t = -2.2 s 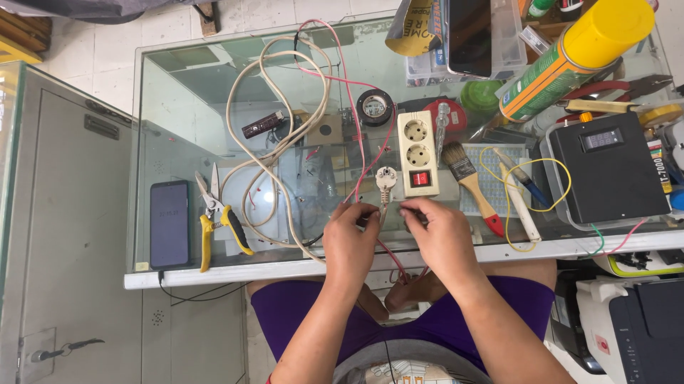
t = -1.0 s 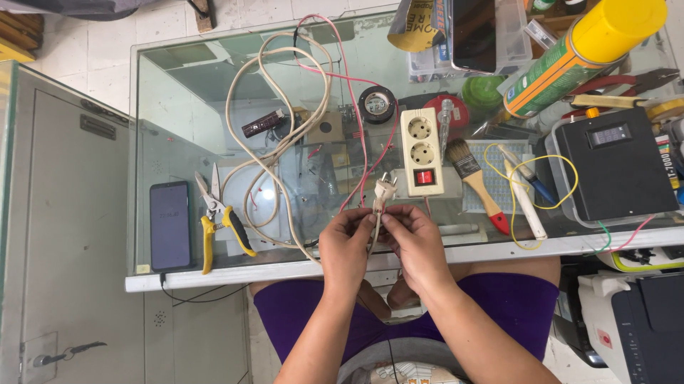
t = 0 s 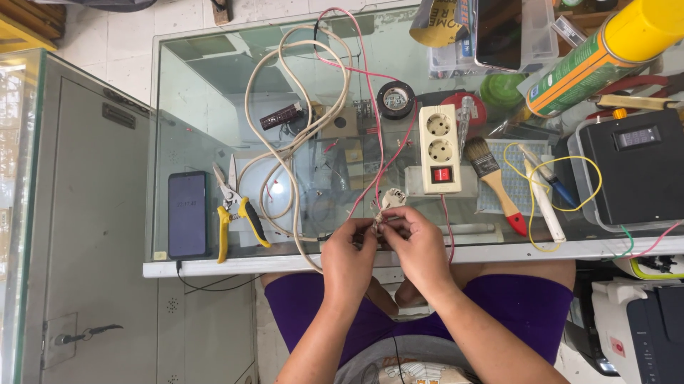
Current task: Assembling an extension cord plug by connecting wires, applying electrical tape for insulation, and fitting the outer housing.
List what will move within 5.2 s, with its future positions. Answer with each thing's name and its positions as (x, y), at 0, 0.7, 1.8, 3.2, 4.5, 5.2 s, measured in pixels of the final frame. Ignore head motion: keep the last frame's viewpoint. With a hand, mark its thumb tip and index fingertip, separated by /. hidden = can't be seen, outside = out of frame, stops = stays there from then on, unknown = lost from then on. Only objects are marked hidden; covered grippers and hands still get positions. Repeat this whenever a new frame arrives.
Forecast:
black electrical tape roll: (395, 99) (395, 99) (467, 248) (440, 289) (421, 274) (413, 257)
left hand: (371, 232)/(372, 224) (372, 219)/(371, 216) (450, 273)/(450, 255) (436, 299)/(453, 259) (422, 287)/(421, 261) (422, 275)/(429, 261)
right hand: (380, 229)/(382, 216) (390, 217)/(387, 210) (482, 273)/(467, 206) (444, 304)/(454, 303) (452, 280)/(453, 271) (438, 269)/(434, 265)

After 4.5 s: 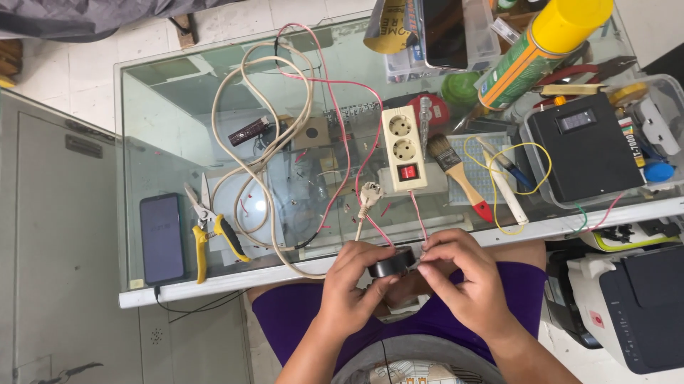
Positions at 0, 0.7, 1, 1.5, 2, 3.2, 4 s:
black electrical tape roll: (391, 262) (383, 248) (387, 251) (385, 251) (384, 254) (376, 287) (367, 288)
left hand: (396, 276)/(392, 252) (394, 264)/(398, 250) (401, 265)/(403, 250) (397, 266)/(395, 247) (396, 267)/(397, 250) (380, 305)/(376, 268) (382, 287)/(382, 276)
right hand: (424, 266)/(424, 258) (410, 258)/(406, 255) (413, 257)/(415, 256) (409, 262)/(404, 250) (408, 257)/(410, 257) (414, 249)/(414, 253) (400, 277)/(397, 260)

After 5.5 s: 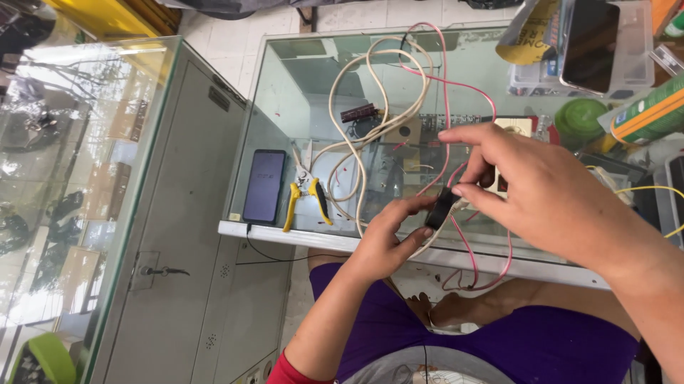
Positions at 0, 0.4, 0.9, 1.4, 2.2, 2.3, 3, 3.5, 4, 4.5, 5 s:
black electrical tape roll: (439, 211) (444, 174) (425, 171) (419, 168) (413, 168) (418, 164) (424, 168) stops
yellow-handled snips: (305, 181) (308, 182) (303, 178) (360, 167) (361, 167) (363, 167) (374, 162) (307, 121) (305, 122) (312, 117) (312, 117)
strip of black tape: hidden hidden hidden hidden hidden hidden hidden (489, 153) (531, 248) (467, 236) (445, 237)
left hand: (427, 228)/(433, 199) (342, 208)/(286, 183) (308, 214)/(282, 188) (336, 176)/(338, 150) (332, 170)/(333, 158) (333, 171)/(333, 159) (346, 164)/(347, 149) (327, 136)/(291, 132) (322, 130)/(281, 118) (433, 246)/(427, 228) (431, 241)/(428, 226)
right hand: (463, 193)/(446, 141) (453, 153)/(432, 113) (438, 148)/(420, 115) (426, 145)/(407, 125) (418, 144)/(401, 124) (419, 142)/(402, 122) (421, 138)/(405, 118) (506, 152)/(508, 128) (537, 253)/(537, 236) (487, 240)/(483, 229) (465, 240)/(457, 235)

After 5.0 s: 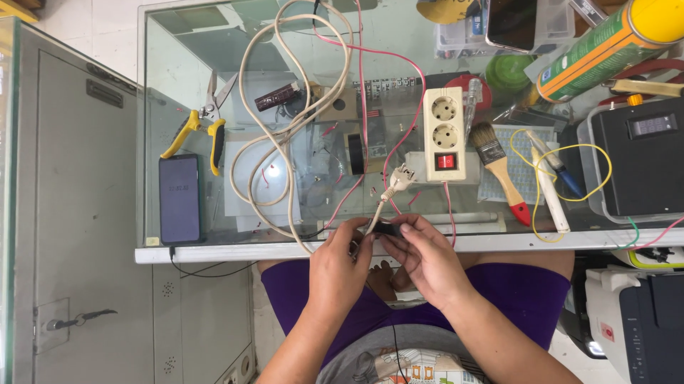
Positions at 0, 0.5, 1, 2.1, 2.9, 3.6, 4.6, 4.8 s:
white plug with cord: (401, 180) (405, 187) (408, 188) (415, 193) (412, 194) (409, 190) (404, 185) (405, 184)
strip of black tape: (385, 228) (379, 224) (387, 222) (385, 219) (374, 211) (372, 211) (376, 204) (377, 205)
left hand: (370, 239)/(365, 222) (373, 246)/(372, 233) (377, 246)/(376, 223) (375, 245)/(368, 221) (379, 256)/(384, 227) (382, 249)/(389, 223) stops
right hand: (405, 229)/(397, 223) (399, 229)/(400, 224) (404, 226)/(409, 217) (419, 232)/(408, 223) (401, 241)/(399, 223) (399, 245)/(395, 225) (408, 239)/(399, 224) (410, 239)/(400, 225)

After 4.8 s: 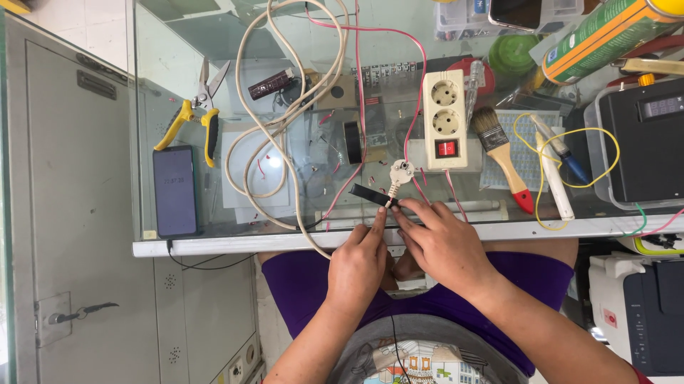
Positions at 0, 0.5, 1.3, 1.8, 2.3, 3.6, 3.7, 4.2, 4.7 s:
right hand: (406, 230)/(395, 216) (406, 229)/(395, 213) (406, 228)/(397, 210) (406, 229)/(395, 212) (410, 229)/(400, 213) (400, 206)/(393, 208) (398, 205)/(392, 207) (410, 215)/(396, 209) (403, 216)/(390, 209)

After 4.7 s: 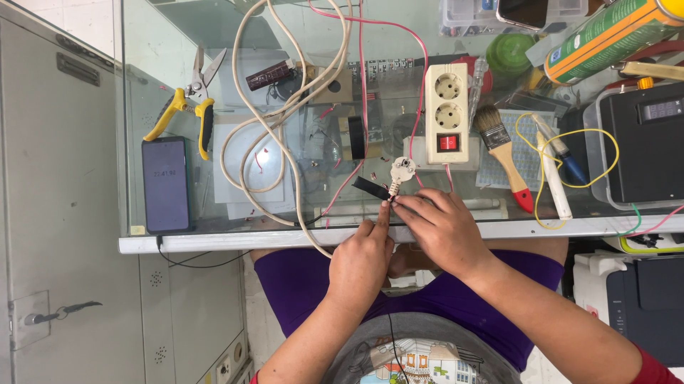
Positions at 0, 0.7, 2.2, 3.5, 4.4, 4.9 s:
left hand: (382, 237)/(388, 204) (382, 236)/(387, 204) (381, 237)/(385, 205) (386, 237)/(386, 207) (390, 233)/(390, 208) (336, 167)/(330, 159)

